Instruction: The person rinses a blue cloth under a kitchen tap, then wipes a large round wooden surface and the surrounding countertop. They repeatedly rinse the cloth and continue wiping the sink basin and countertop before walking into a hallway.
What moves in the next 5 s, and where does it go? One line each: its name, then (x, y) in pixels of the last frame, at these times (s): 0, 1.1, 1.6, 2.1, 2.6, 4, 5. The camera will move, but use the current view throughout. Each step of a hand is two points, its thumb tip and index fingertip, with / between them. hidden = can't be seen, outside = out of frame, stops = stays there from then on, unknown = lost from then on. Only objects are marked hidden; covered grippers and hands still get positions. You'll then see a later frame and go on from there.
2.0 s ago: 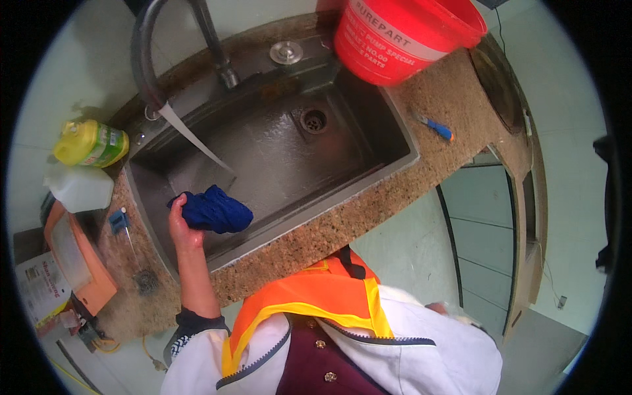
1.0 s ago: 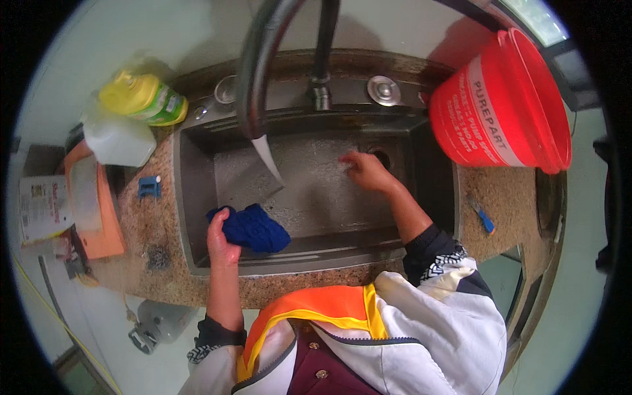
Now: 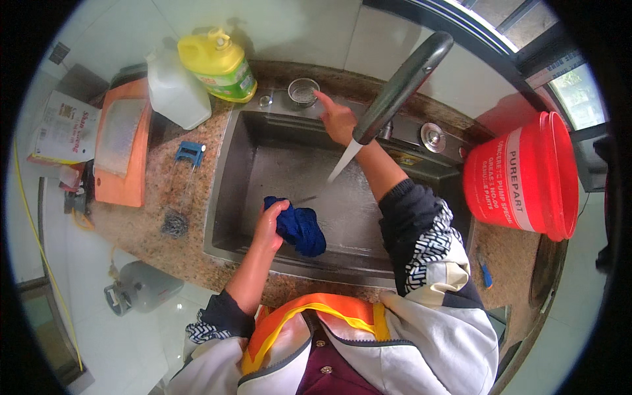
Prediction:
blue cloth: (298, 227) (274, 231) (281, 235) (283, 235) (285, 235) (297, 226) (301, 214)
metal sink strainer basket: (303, 92) (414, 202) (390, 250) (401, 219) (405, 201) (402, 187) (402, 187)
left hand: (284, 202)/(283, 200) (250, 203)/(254, 203) (258, 206)/(262, 206) (261, 208)/(266, 207) (264, 208)/(268, 206) (280, 199)/(282, 198) (282, 185)/(284, 186)
right hand: (322, 117)/(318, 102) (412, 209)/(414, 209) (396, 252)/(395, 251) (407, 225)/(406, 223) (402, 218)/(405, 209) (365, 207)/(361, 197) (366, 154)/(364, 149)

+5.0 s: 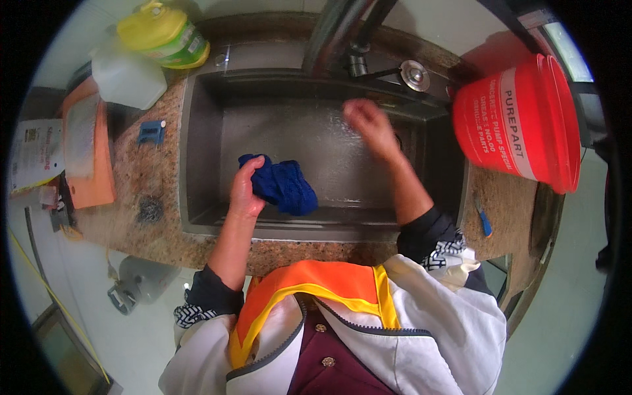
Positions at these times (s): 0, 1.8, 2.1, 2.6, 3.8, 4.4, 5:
blue cloth: (282, 186) (291, 118) (276, 108) (292, 121) (245, 101) (182, 328) (215, 383)
left hand: (258, 158)/(260, 158) (249, 90)/(290, 74) (227, 84)/(269, 61) (296, 81)/(293, 85) (227, 112)/(240, 105) (190, 324)/(189, 313) (232, 367)/(227, 366)
right hand: (346, 112)/(344, 105) (306, 104)/(254, 122) (310, 99)/(260, 114) (297, 138)/(282, 135) (278, 162)/(269, 108) (207, 341)/(185, 330) (209, 394)/(209, 391)

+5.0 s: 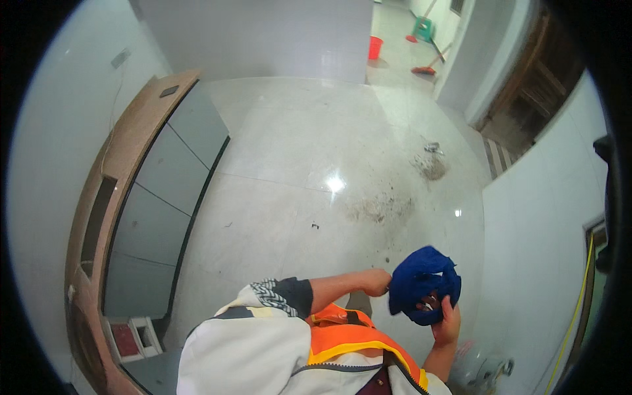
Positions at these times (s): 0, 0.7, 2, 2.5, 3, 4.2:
blue cloth: (424, 282) (361, 100) (364, 28) (382, 16) (397, 19) (400, 11)
left hand: (383, 294)/(391, 287) (361, 115)/(365, 124) (351, 25)/(350, 26) (383, 18)/(386, 20) (401, 15)/(400, 16) (378, 10)/(378, 11)
right hand: (442, 292)/(440, 281) (375, 84)/(363, 85) (387, 27)/(389, 29) (388, 8)/(389, 8) (392, 23)/(390, 23) (395, 8)/(393, 9)

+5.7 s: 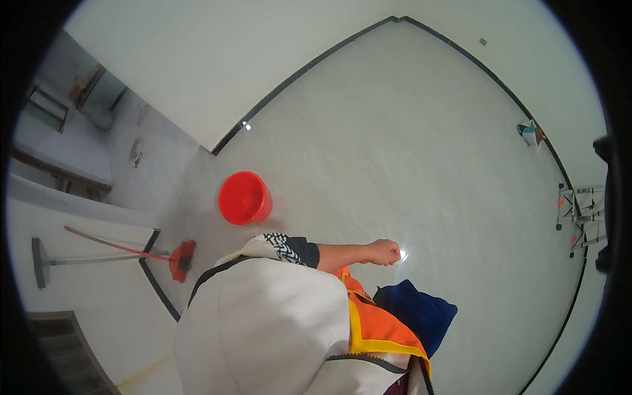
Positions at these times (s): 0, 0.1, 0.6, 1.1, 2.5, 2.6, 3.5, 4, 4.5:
blue cloth: (420, 314) (426, 317) (462, 345) (463, 383) outside outside hidden hidden hidden
left hand: (395, 263)/(395, 264) (404, 269)/(403, 270) (468, 287)/(463, 287) (522, 297)/(519, 295) outside outside unknown
right hand: (425, 323)/(426, 316) (434, 324)/(435, 317) (461, 343)/(463, 337) (471, 375)/(473, 373) outside outside outside unknown

